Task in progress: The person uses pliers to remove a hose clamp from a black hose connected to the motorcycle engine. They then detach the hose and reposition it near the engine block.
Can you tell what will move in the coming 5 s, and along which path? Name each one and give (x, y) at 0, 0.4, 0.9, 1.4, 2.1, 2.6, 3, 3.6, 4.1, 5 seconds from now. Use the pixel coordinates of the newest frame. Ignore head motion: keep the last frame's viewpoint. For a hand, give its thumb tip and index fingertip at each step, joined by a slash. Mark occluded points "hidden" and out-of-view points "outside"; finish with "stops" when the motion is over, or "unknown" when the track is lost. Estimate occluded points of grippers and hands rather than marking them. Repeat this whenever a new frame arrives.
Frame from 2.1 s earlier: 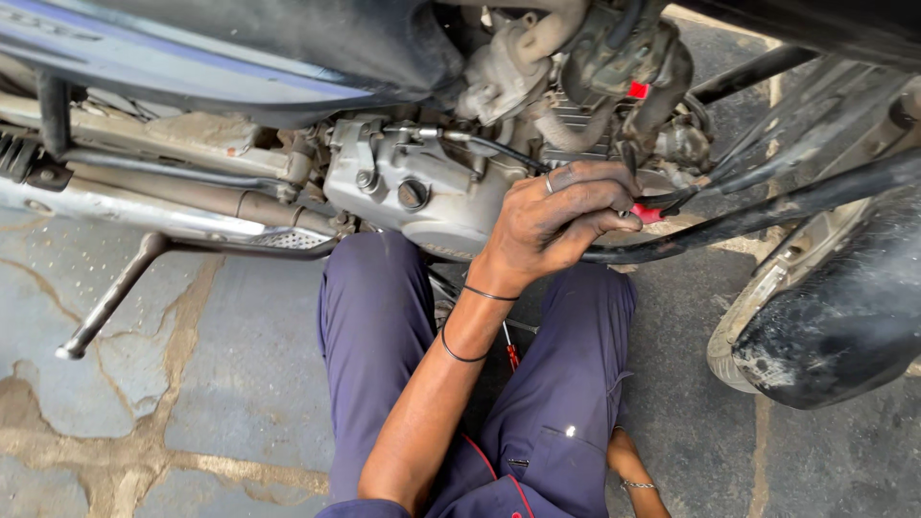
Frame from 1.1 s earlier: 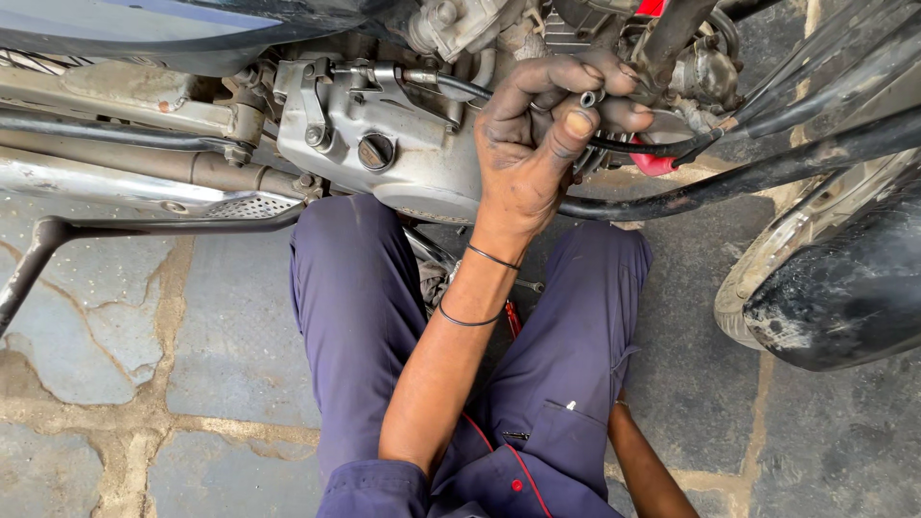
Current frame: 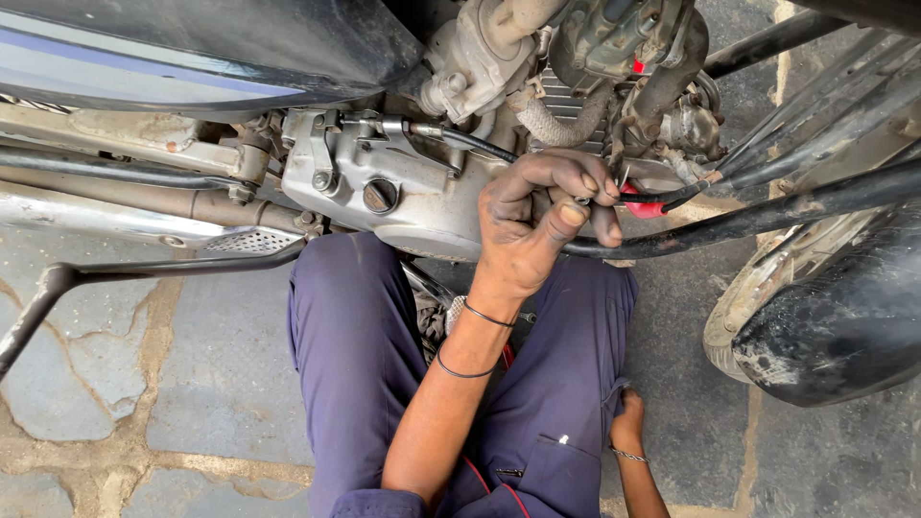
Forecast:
small ring-shaped hose clamp: (583, 200) (545, 179) (479, 139) (469, 116) hidden hidden hidden hidden (490, 175) (498, 193)
thin black hose: (587, 145) (587, 145) (561, 154) (561, 146) (598, 157) (574, 141) (569, 140) (576, 157) (589, 178) (606, 183)
left hand: (574, 208)/(588, 190) (554, 191)/(548, 171) (476, 153)/(473, 123) (458, 125)/(470, 91) (506, 113)/(543, 109) (496, 106)/(515, 121) (474, 90)/(496, 83) (467, 135)/(493, 119) (486, 187)/(481, 169) (493, 198)/(492, 183)
right hand: (627, 363)/(610, 345) (609, 373)/(611, 348) (618, 383)/(604, 359) (600, 374)/(599, 355) (581, 360)/(567, 347) (577, 363)/(574, 350) (582, 365)/(567, 363) (594, 368)/(558, 360) (591, 368)/(562, 358) (591, 371)/(564, 365)

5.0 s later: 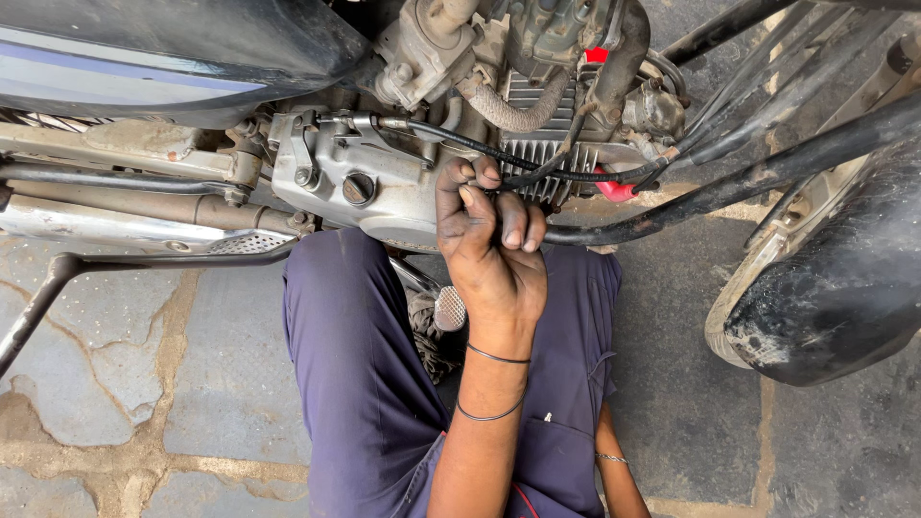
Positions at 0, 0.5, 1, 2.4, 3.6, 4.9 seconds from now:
thin black hose: (554, 160) (559, 165) (548, 175) (541, 160) (536, 211) (516, 182)
left hand: (467, 188)/(466, 176) (469, 192)/(469, 184) (500, 223)/(465, 201) (492, 205)/(499, 261) (531, 227)/(518, 271) (507, 213)/(488, 191)
right hand: (594, 367)/(568, 362) (602, 375)/(591, 368) (568, 251)/(530, 241) (566, 186)/(558, 176) (529, 190)/(526, 189) (509, 184)/(511, 167)

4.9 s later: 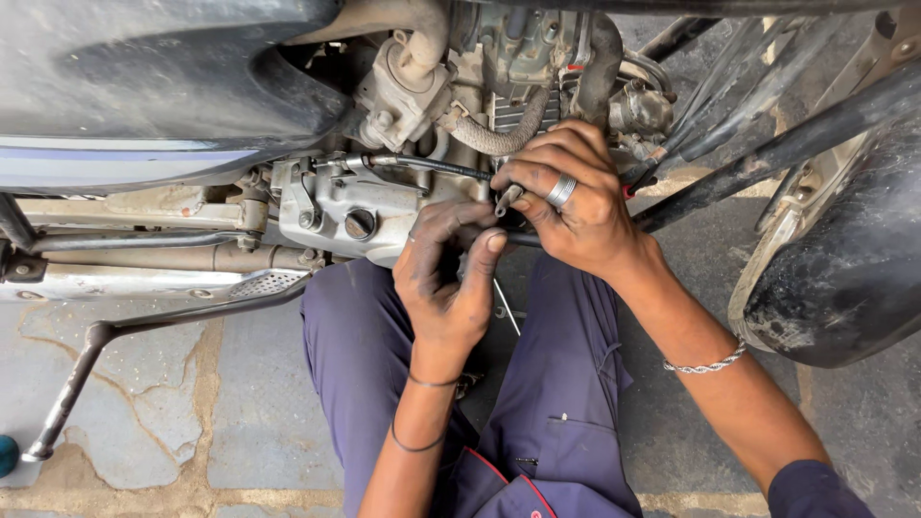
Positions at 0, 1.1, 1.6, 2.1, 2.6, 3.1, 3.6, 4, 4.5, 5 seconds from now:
small ring-shaped hose clamp: hidden (515, 224) (517, 224) (488, 203) (480, 200) hidden hidden hidden hidden hidden
thin black hose: (511, 194) hidden hidden (507, 182) (505, 186) (527, 144) (525, 145) (527, 139) (527, 144) (509, 144)
left hand: (503, 227)/(483, 208) (517, 231)/(515, 217) (521, 221)/(524, 216) (483, 211)/(486, 195) (480, 205)/(482, 189) (463, 147)/(456, 134) (470, 124)/(479, 118) (471, 117)/(474, 108) (475, 125)/(470, 125) (480, 127)/(476, 139)
right hand: (504, 196)/(505, 179) (507, 218)/(520, 206) (516, 227)/(518, 217) (510, 201)/(512, 175) (504, 202)/(504, 177) (489, 164)/(499, 156) (537, 181)/(540, 173) (592, 182)/(591, 172) (542, 177)/(541, 157) (508, 152)/(536, 161)

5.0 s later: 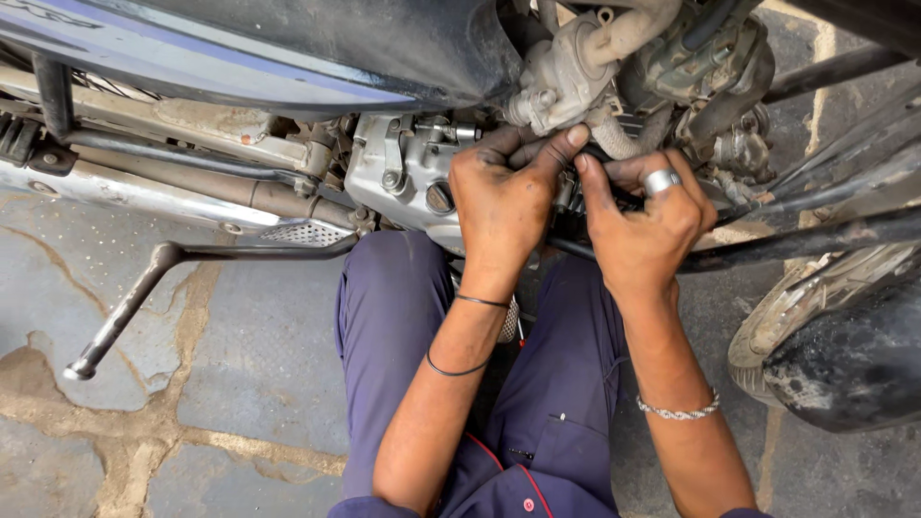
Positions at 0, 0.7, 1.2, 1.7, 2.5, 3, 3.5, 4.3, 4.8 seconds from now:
thin black hose: (594, 154) (594, 135) (614, 134) (650, 160) hidden hidden hidden hidden hidden
left hand: (576, 131)/(564, 140) (581, 109)/(586, 124) (593, 113)/(587, 130) (596, 117)/(599, 123) (595, 126)/(587, 112) (601, 117)/(576, 114) (591, 123)/(568, 113) (583, 127)/(574, 118) (564, 130)/(553, 117)
right hand: (587, 161)/(615, 177) (590, 139)/(618, 163) (610, 139)/(633, 166) (605, 134)/(642, 108) (604, 132)/(609, 124) (611, 129)/(629, 119) (600, 136)/(611, 129) (588, 144)/(613, 130) (577, 148)/(597, 129)

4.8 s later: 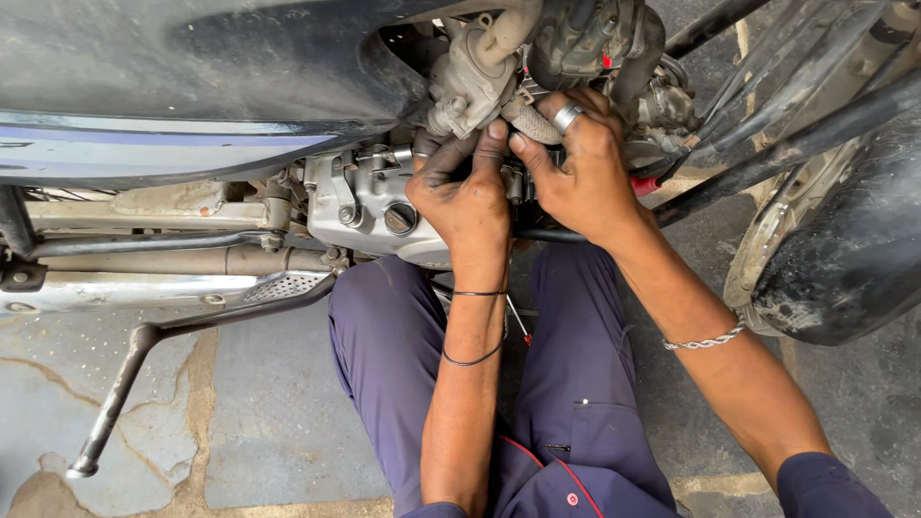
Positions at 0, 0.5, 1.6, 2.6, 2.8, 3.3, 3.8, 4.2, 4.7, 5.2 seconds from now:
thin black hose: hidden hidden hidden hidden hidden hidden hidden hidden (551, 153) (556, 172)
left hand: (498, 124)/(485, 115) (501, 127)/(479, 113) (507, 120)/(501, 116) (512, 123)/(504, 110) (515, 130)/(515, 130) (513, 123)/(484, 127) (503, 125)/(499, 112) (511, 124)/(501, 120) (516, 153)/(509, 138) (506, 137)/(476, 125)
right hand: (515, 137)/(529, 115) (515, 141)/(526, 116) (525, 145)/(547, 112) (529, 144)/(535, 117) (529, 142)/(543, 124) (524, 137)/(547, 126) (527, 147)/(538, 121) (533, 145)/(538, 125) (585, 165)/(602, 134) (614, 244)/(610, 237)

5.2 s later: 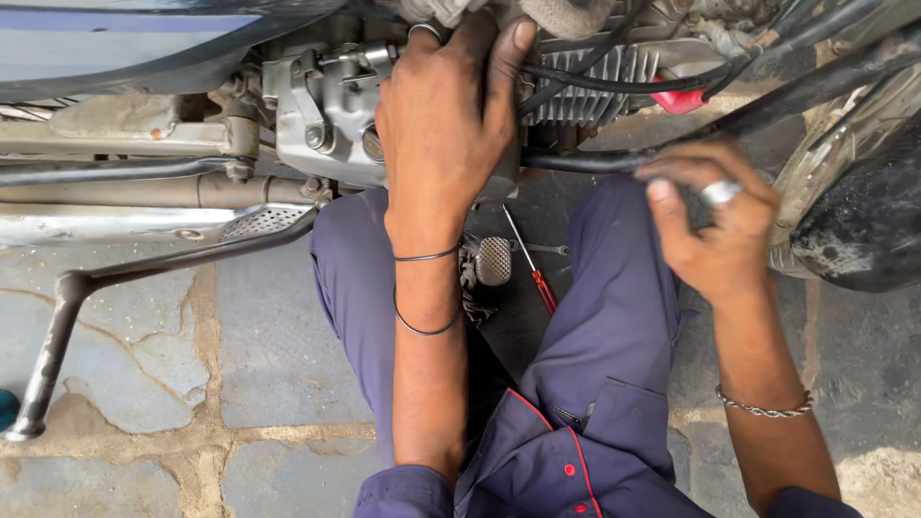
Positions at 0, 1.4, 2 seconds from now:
red-handled screwdriver: (535, 270) (581, 243) (455, 177)
left hand: (522, 34)/(484, 18) (458, 17)/(467, 20) (435, 16)/(445, 37)
right hand: (646, 173)/(641, 165) (640, 308)/(601, 282) (463, 240)/(446, 192)

